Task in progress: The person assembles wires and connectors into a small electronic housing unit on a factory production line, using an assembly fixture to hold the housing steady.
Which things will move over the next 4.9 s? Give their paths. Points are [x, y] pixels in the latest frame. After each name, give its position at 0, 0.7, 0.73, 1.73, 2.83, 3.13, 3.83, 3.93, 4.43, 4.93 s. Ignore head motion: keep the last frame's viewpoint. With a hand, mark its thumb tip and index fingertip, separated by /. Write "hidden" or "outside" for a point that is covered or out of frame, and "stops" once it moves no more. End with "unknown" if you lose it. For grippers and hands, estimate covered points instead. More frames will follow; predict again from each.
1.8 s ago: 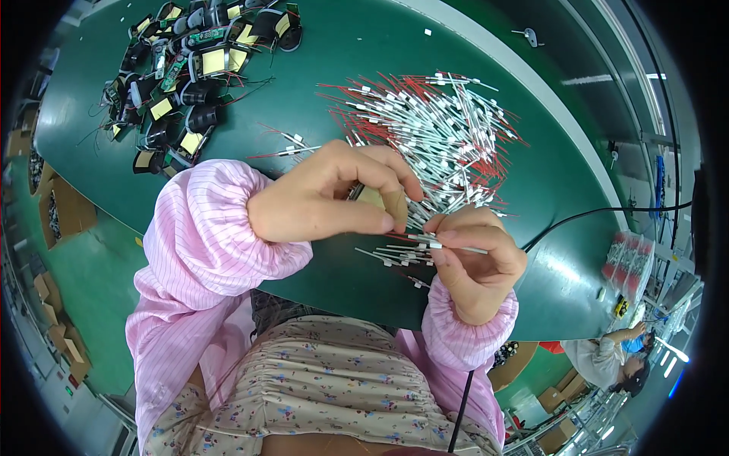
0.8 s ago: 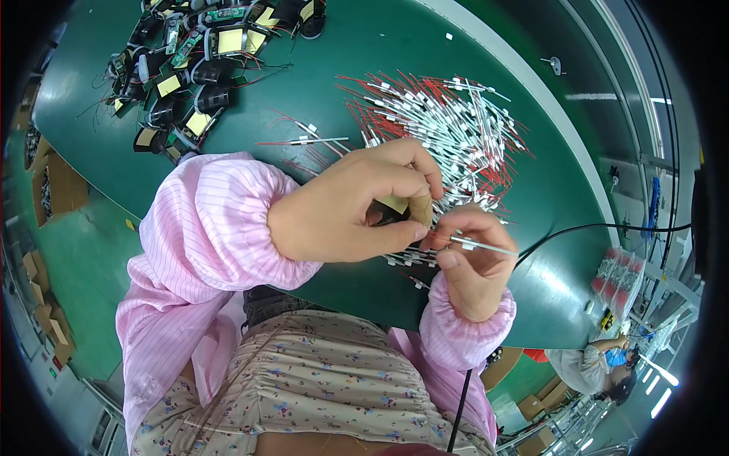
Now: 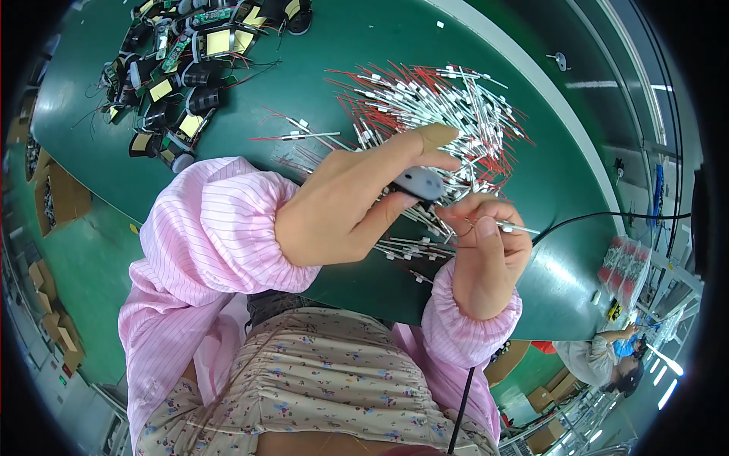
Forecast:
black housing with gray end cap: [417, 185] [418, 186] [419, 189] [420, 216] [394, 187] [383, 202] [411, 200] [413, 210] [410, 217] [412, 221]
white sleeved wire with red leads: [501, 226] [508, 224] [507, 224] [483, 252] [494, 246] [466, 242] [500, 240] [498, 244] [480, 258] [483, 257]
left hand: [404, 197]/[448, 160] [411, 206]/[432, 165] [411, 213]/[434, 164] [397, 213]/[442, 180] [412, 217]/[430, 196] [411, 229]/[411, 224] [403, 211]/[445, 179] [403, 220]/[449, 175] [407, 229]/[446, 160] [409, 232]/[452, 164]
right hand: [476, 223]/[475, 211] [479, 220]/[481, 207] [478, 219]/[482, 207] [445, 232]/[462, 227] [451, 238]/[465, 228] [429, 239]/[440, 227] [468, 231]/[474, 220] [460, 235]/[468, 224] [444, 246]/[454, 238] [444, 243]/[458, 234]

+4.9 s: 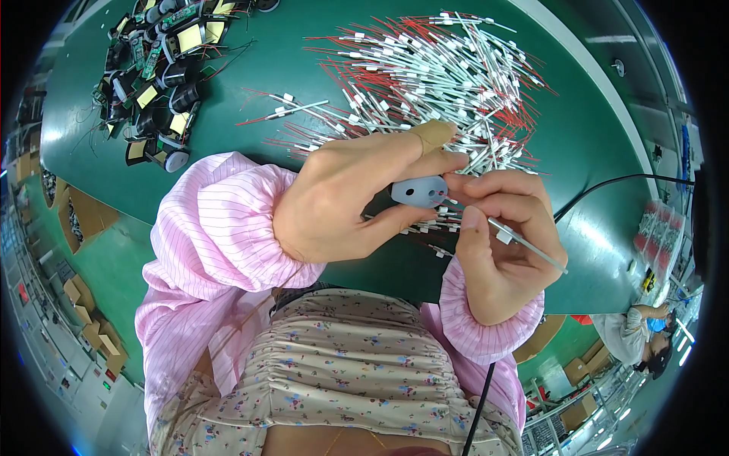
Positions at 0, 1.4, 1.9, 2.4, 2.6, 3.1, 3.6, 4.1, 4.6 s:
black housing with gray end cap: [417, 192] [417, 196] [417, 196] [421, 195] [420, 194] [417, 195] [414, 193] [410, 190] [400, 180]
white sleeved wire with red leads: [505, 230] [490, 241] [491, 239] [496, 237] [495, 237] [494, 241] [485, 241] [481, 239] [467, 202]
left hand: [418, 204]/[455, 119] [421, 205]/[458, 125] [419, 205]/[455, 123] [419, 212]/[452, 149] [421, 213]/[449, 151] [422, 211]/[444, 161] [416, 203]/[439, 162] [410, 201]/[443, 160] [412, 194]/[436, 154]
right hand: [458, 215]/[473, 204] [450, 216]/[467, 208] [448, 217]/[465, 207] [451, 216]/[469, 207] [451, 217]/[470, 208] [452, 215]/[470, 208] [445, 215]/[464, 210] [445, 213]/[467, 210] [439, 214]/[459, 196]

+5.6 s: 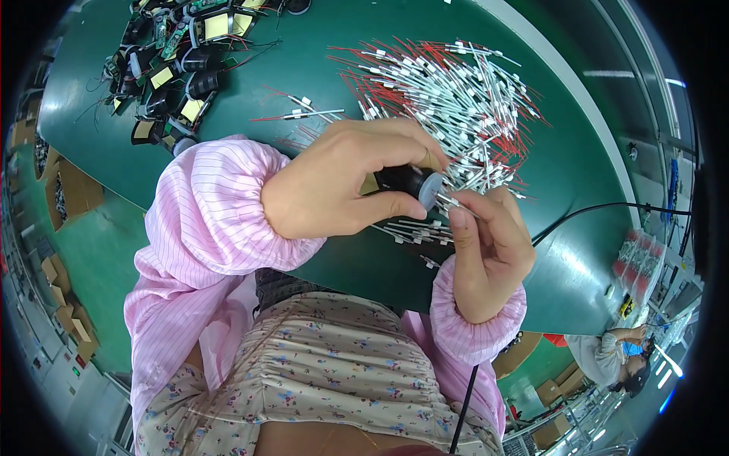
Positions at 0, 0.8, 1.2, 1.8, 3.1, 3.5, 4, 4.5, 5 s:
black housing with gray end cap: [410, 184] [412, 216] [432, 172] [547, 25] hidden hidden hidden hidden hidden
white sleeved wire with red leads: [451, 201] [441, 223] hidden hidden hidden hidden hidden hidden hidden
black housing with gray end cap: [203, 83] [203, 83] [203, 83] [210, 63] [390, 183] [396, 159] [412, 176] [415, 178] [433, 183]
white sleeved wire with red leads: hidden hidden hidden hidden [468, 202] [476, 209] [465, 207] [508, 210] [531, 209]
left hand: [410, 205]/[437, 173] [412, 235]/[428, 190] [420, 182]/[426, 122] [195, 76]/[193, 61] [418, 197]/[424, 184] [430, 191]/[421, 195] [430, 201]/[428, 192] [438, 195]/[437, 186] [441, 205]/[476, 171]
right hand: [448, 212]/[454, 195] [438, 233]/[446, 206] [455, 196]/[464, 179] [525, 102]/[510, 82] [463, 209]/[467, 193] [465, 216]/[478, 201] [464, 213]/[475, 204] [467, 214]/[482, 189] [496, 207]/[503, 194]

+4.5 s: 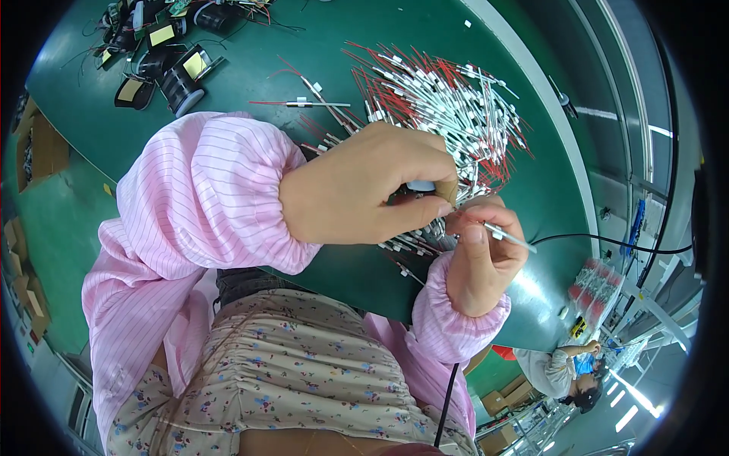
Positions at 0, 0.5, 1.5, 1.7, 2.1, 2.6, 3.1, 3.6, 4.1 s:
black housing with gray end cap: [413, 189] [430, 197] [428, 216] [427, 217] [422, 216] [423, 215] [421, 216] [425, 214] [428, 213]
white sleeved wire with red leads: [498, 233] [516, 234] [490, 260] [483, 260] [474, 260] [472, 261] [469, 262] [460, 259] [489, 246]
left hand: [437, 210]/[438, 201] [438, 220]/[476, 193] [423, 225]/[500, 158] [418, 227]/[496, 163] [413, 225]/[489, 166] [418, 226]/[489, 167] [415, 228]/[480, 176] [415, 227]/[481, 165] [418, 241]/[463, 195]
right hand: [456, 230]/[474, 209] [484, 227]/[493, 217] [448, 240]/[466, 232] [444, 238]/[465, 230] [441, 237]/[463, 230] [440, 235]/[465, 228] [440, 236]/[464, 229] [441, 232]/[458, 223] [458, 244]/[477, 220]

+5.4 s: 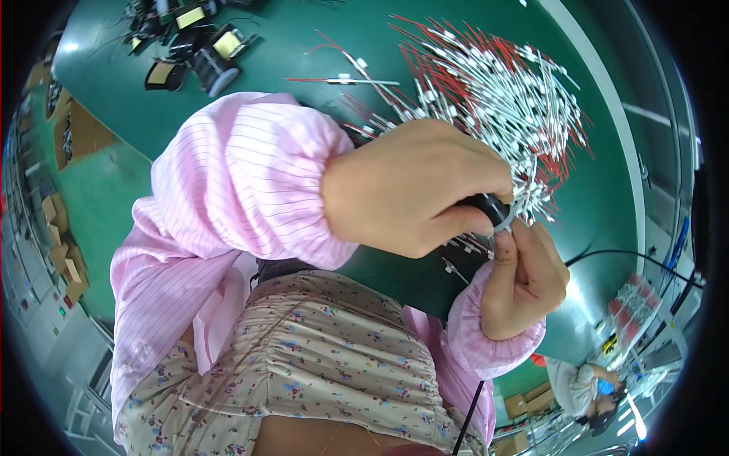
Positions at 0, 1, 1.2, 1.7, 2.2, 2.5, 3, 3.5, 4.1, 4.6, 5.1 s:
black housing with gray end cap: hidden hidden hidden [231, 1] [436, 100] [451, 140] [428, 157] [434, 162] [481, 188] [476, 194] [472, 208]
white sleeved wire with red leads: hidden hidden hidden [507, 274] [533, 230] [517, 217] [497, 217] [512, 233] [557, 240] [561, 262] [552, 276]
left hand: [476, 228]/[501, 200] outside [278, 5]/outside [243, 10]/outside [484, 134]/[496, 132] [462, 206]/[476, 190] [461, 204]/[467, 201] [463, 215]/[471, 208] [469, 207]/[524, 149] [469, 222]/[517, 161] [474, 226]/[515, 188]
right hand: [493, 228]/[504, 219] [443, 249]/[445, 244] [437, 249]/[440, 249] [485, 266]/[495, 257] [519, 234]/[532, 214] [495, 219]/[510, 200] [493, 223]/[504, 204] [474, 225]/[491, 208] [533, 227]/[540, 213] [535, 244]/[541, 233] [518, 249]/[529, 241]

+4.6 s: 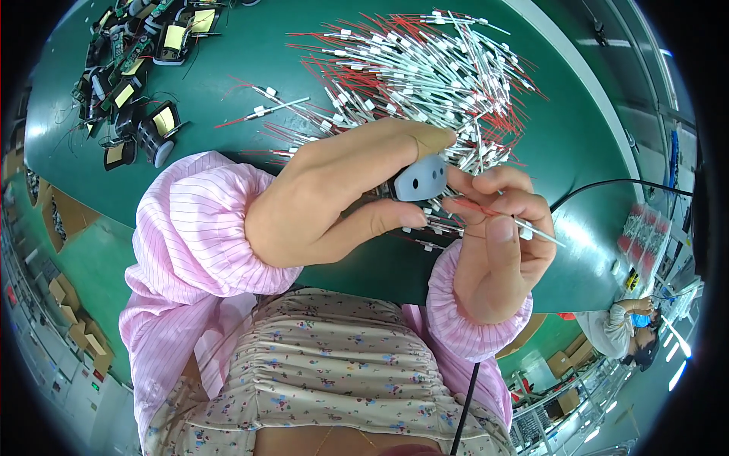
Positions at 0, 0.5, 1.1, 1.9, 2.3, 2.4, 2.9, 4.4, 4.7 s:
black housing with gray end cap: [417, 179] [418, 195] [417, 207] [414, 208] [413, 211] [412, 211] [408, 211] [415, 204] hidden
white sleeved wire with red leads: [524, 226] [518, 243] [503, 244] [492, 250] [489, 253] [487, 253] [477, 257] [489, 247] [500, 238]
left hand: [409, 211]/[443, 134] [412, 214]/[448, 162] [418, 228]/[451, 180] [411, 221]/[450, 181] [409, 223]/[447, 187] [408, 223]/[446, 186] [401, 219]/[443, 188] [406, 211]/[448, 173] [398, 200]/[432, 170]
right hand: [490, 214]/[492, 201] [472, 225]/[481, 213] [466, 224]/[472, 221] [458, 227]/[468, 227] [453, 233]/[465, 230] [451, 233]/[465, 232] [447, 233]/[459, 227] [451, 219]/[467, 214] [459, 221]/[464, 213]

